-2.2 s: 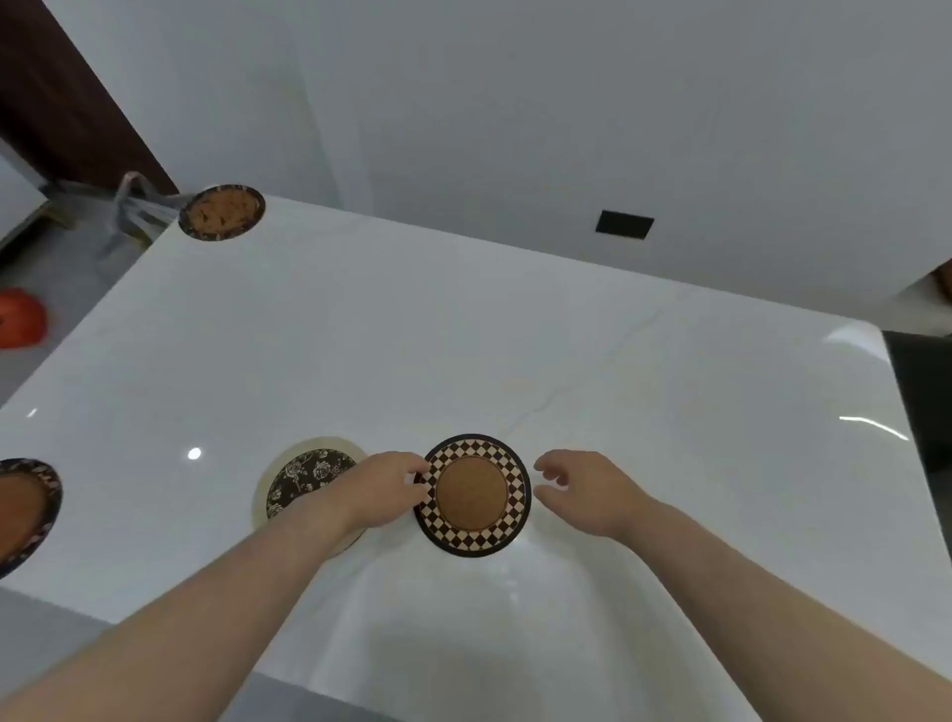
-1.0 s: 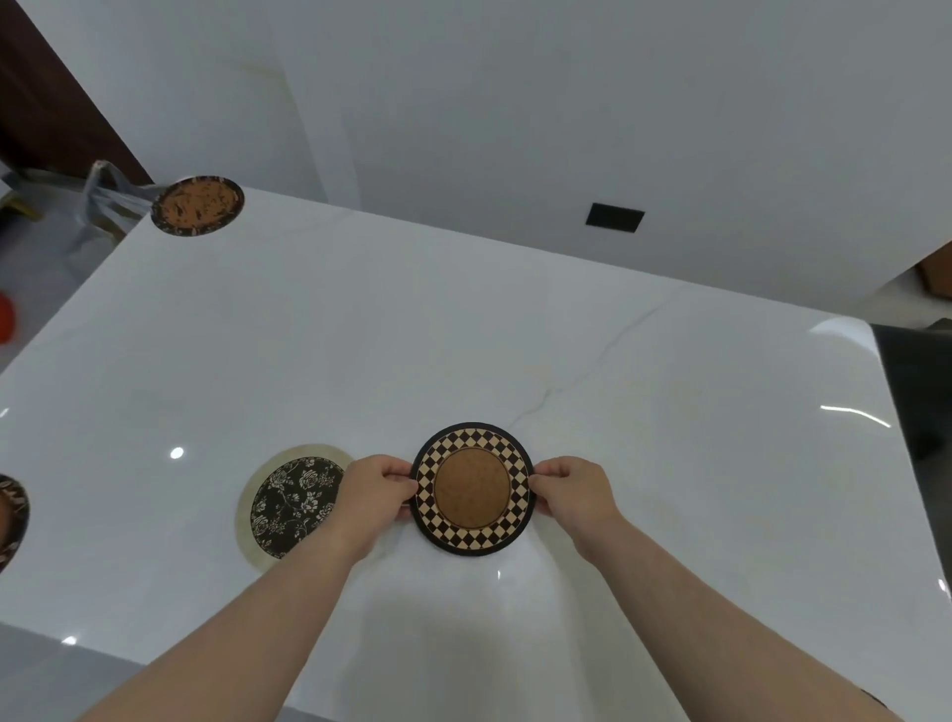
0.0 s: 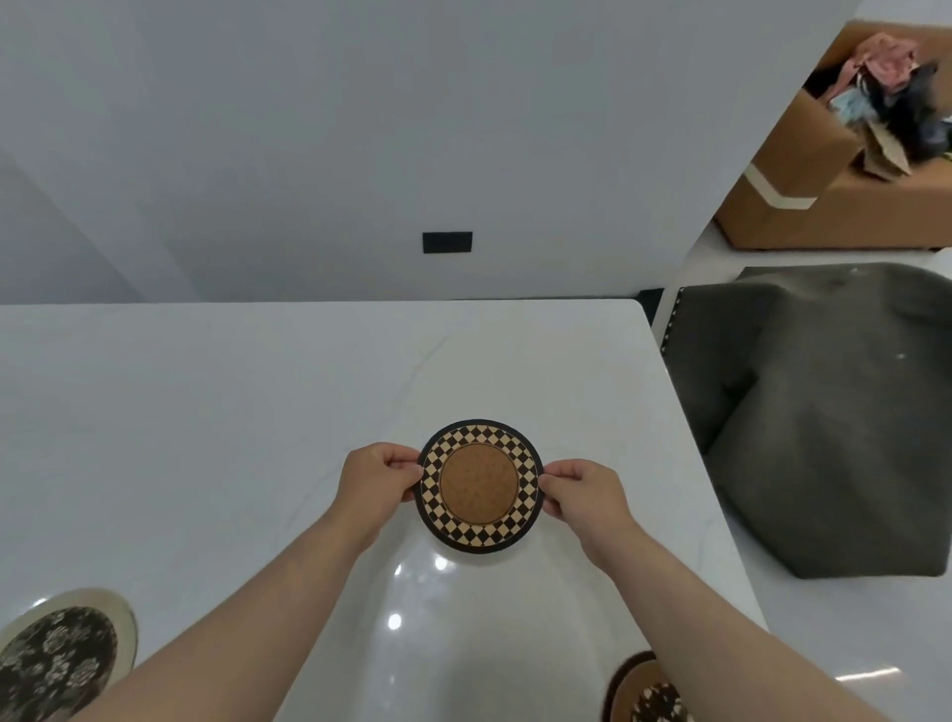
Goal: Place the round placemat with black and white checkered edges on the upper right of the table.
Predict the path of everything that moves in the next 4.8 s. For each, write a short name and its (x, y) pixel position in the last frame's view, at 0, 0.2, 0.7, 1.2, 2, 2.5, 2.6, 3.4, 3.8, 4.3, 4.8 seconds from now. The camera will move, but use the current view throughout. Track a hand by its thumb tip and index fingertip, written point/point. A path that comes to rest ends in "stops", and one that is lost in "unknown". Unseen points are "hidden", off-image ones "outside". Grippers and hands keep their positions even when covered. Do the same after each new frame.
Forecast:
round checkered-edge placemat: (479, 485) (522, 465) (550, 383) (528, 370) (523, 374) (526, 377) stops
left hand: (415, 473)/(422, 461) (463, 449)/(471, 437) (497, 375)/(502, 365) (483, 358)/(487, 353) (512, 408)/(478, 349) (511, 407)/(480, 348) (510, 405)/(482, 346) (510, 404)/(483, 348) (491, 415)/(462, 370) (483, 478)/(483, 470) (509, 583)/(498, 543)
right hand: (546, 482)/(540, 477) (583, 461)/(576, 456) (602, 376)/(595, 369) (579, 359)/(565, 358) (551, 402)/(563, 350) (552, 398)/(563, 347) (551, 398)/(560, 348) (550, 398)/(558, 349) (571, 405)/(583, 370) (629, 448)/(615, 442) (692, 548)/(673, 530)

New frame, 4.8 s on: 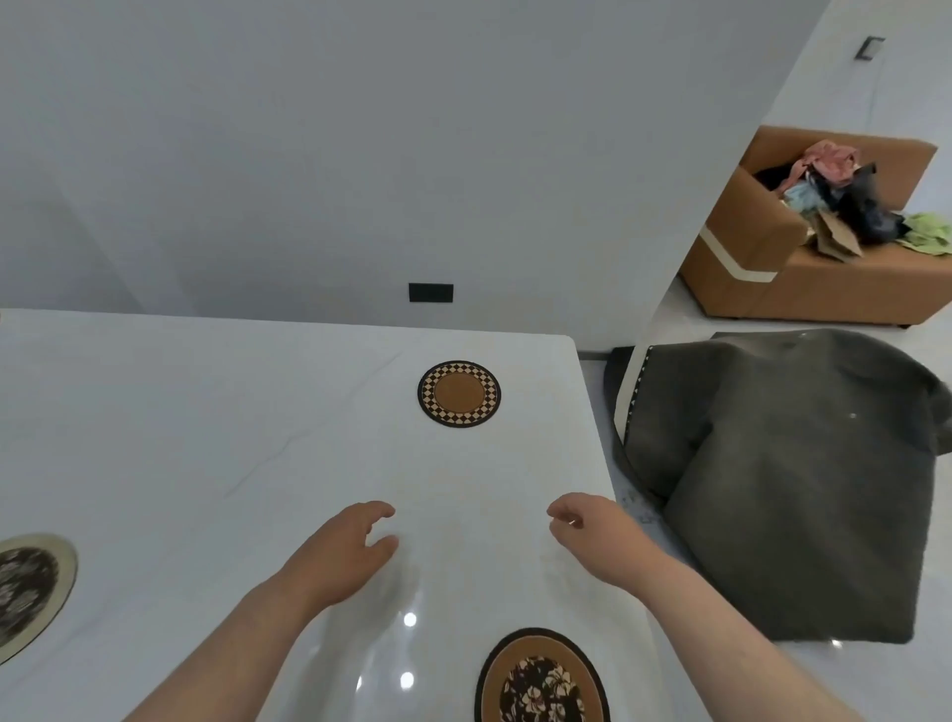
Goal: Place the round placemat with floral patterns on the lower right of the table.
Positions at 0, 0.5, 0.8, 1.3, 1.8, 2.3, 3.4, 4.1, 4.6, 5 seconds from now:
round brown placemat with floral center: (541, 692) (541, 692) (541, 692) (533, 702) (525, 712) (504, 692) (444, 605) (449, 617) (447, 593) (450, 593)
left hand: (394, 534)/(394, 507) (399, 684)/(403, 632) outside/(436, 684) outside outside outside/(456, 717) (381, 601)/(382, 594) (388, 610)/(389, 605) (394, 587)/(393, 579) (410, 649)/(398, 542)
right hand: (555, 516)/(547, 506) (575, 699)/(576, 652) outside/(597, 707) (597, 721)/(595, 687) (597, 715)/(601, 700) (588, 689)/(586, 686) (503, 596)/(502, 600) (501, 603)/(504, 605) (503, 583)/(500, 586) (487, 636)/(505, 546)

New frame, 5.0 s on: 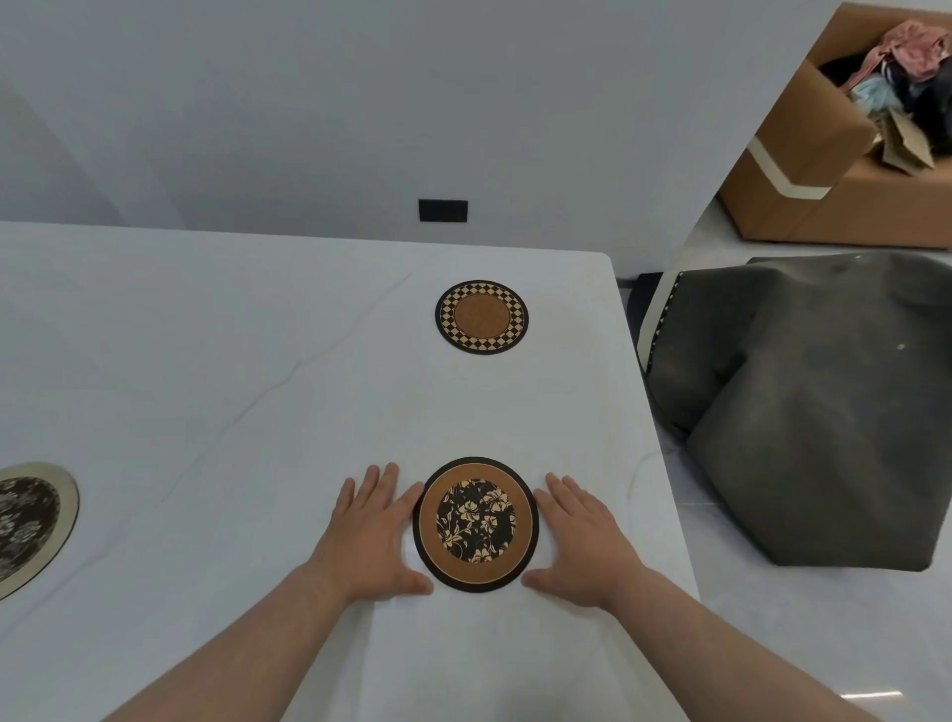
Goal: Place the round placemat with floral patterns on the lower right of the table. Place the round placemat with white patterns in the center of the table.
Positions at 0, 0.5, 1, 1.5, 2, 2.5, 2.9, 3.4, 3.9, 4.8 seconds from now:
left hand: (436, 581)/(420, 473) (430, 562)/(419, 469) (436, 557)/(423, 470) (436, 555)/(422, 469) (438, 555)/(423, 470) (440, 558)/(426, 469) (425, 533)/(418, 477) (397, 505)/(393, 444) (280, 546)/(281, 478) outside
right hand: (518, 569)/(536, 479) (509, 554)/(528, 476) (518, 545)/(536, 472) (514, 553)/(535, 472) (517, 551)/(535, 472) (517, 551)/(534, 472) (536, 523)/(543, 468) (575, 483)/(551, 431) (512, 496)/(497, 443) outside

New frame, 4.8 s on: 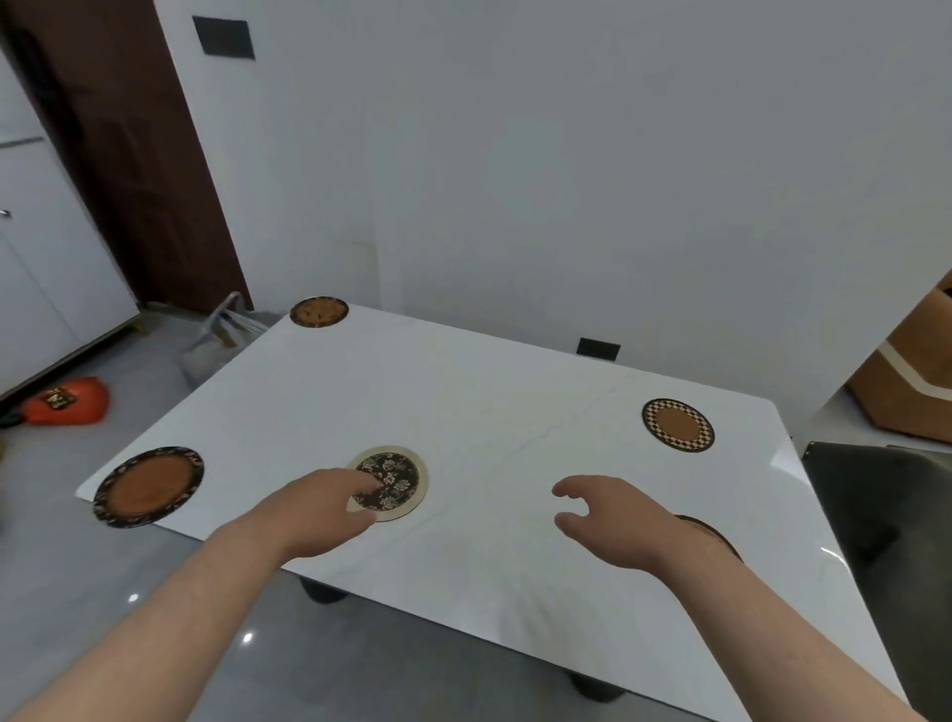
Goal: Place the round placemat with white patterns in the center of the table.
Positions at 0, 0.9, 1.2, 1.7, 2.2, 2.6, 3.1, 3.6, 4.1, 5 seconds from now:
round cream-rimmed placemat with white flowers: (387, 482) (387, 482) (387, 482) (387, 482) (383, 481) (394, 484) (447, 458) (493, 425) (510, 400) (514, 398)
left hand: (376, 508)/(380, 474) (334, 464)/(338, 449) (335, 450)/(338, 438) (335, 465)/(340, 455) (342, 458)/(333, 445) (350, 469)/(364, 457) (404, 437)/(411, 426) (452, 407)/(460, 393) (476, 385)/(481, 375) (492, 407)/(478, 380)
right hand: (560, 508)/(552, 481) (443, 452)/(445, 439) (436, 450)/(439, 440) (433, 469)/(440, 461) (422, 475)/(428, 473) (428, 478)/(430, 473) (485, 455)/(485, 449) (534, 426)/(529, 419) (547, 399)/(546, 394) (527, 411)/(553, 392)

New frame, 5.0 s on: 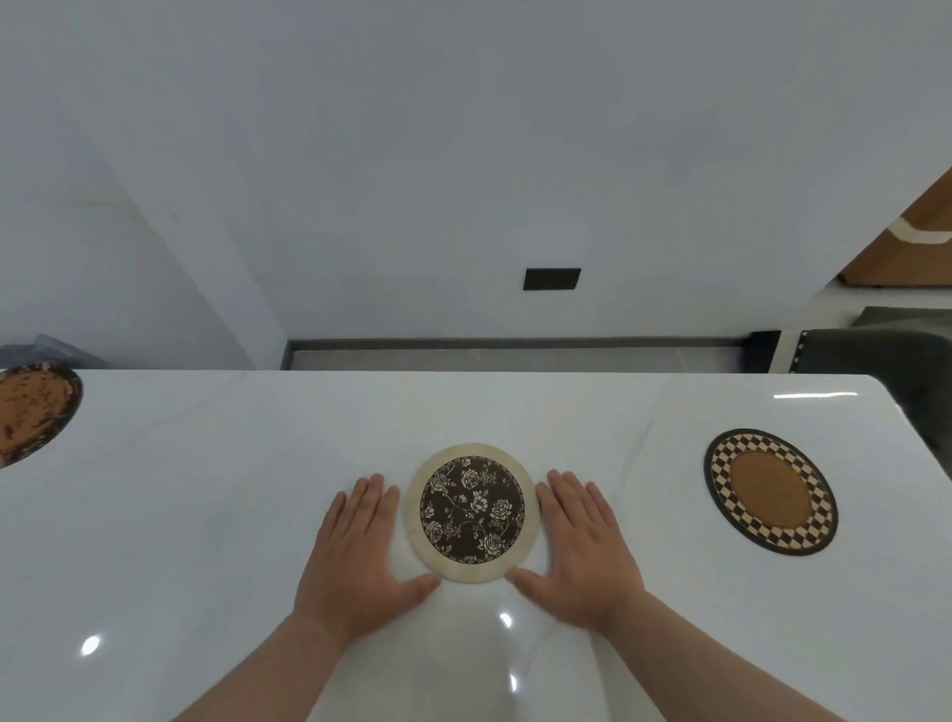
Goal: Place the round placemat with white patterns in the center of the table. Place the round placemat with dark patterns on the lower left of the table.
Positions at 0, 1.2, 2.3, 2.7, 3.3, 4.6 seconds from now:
left hand: (435, 576)/(392, 494) (434, 549)/(399, 480) (429, 546)/(399, 477) (429, 543)/(403, 478) (348, 559)/(354, 509) unknown
right hand: (509, 567)/(542, 484) (508, 548)/(540, 478) (514, 542)/(538, 474) (514, 538)/(533, 478) (517, 564)/(509, 507) unknown

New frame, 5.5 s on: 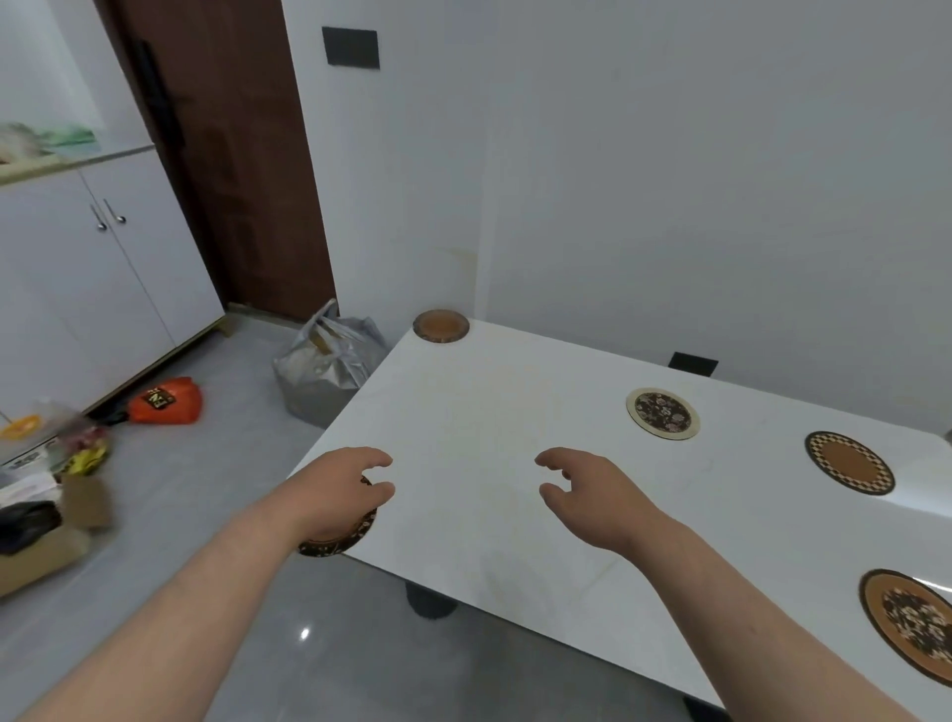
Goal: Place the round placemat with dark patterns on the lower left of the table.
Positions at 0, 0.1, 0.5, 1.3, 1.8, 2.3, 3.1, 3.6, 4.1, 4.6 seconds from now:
round brown placemat with dark leafy rim: (341, 536) (341, 536) (341, 536) (341, 536) (341, 536) (333, 520) (379, 481) (395, 474) stops
left hand: (390, 482)/(391, 455) (361, 475)/(363, 448) (268, 468)/(283, 443) (268, 482)/(281, 466) (297, 477)/(304, 470) (301, 477)/(304, 470) (348, 449)/(353, 445) (365, 439)/(377, 433) (356, 477)/(371, 426) (361, 470)/(373, 425)
right hand: (546, 480)/(537, 453) (521, 473)/(515, 446) (431, 471)/(436, 446) (394, 484)/(402, 467) (398, 476)/(404, 467) (377, 493)/(389, 497) (421, 474)/(417, 468) (439, 465)/(433, 460) (410, 482)/(431, 453) (407, 484)/(430, 451)

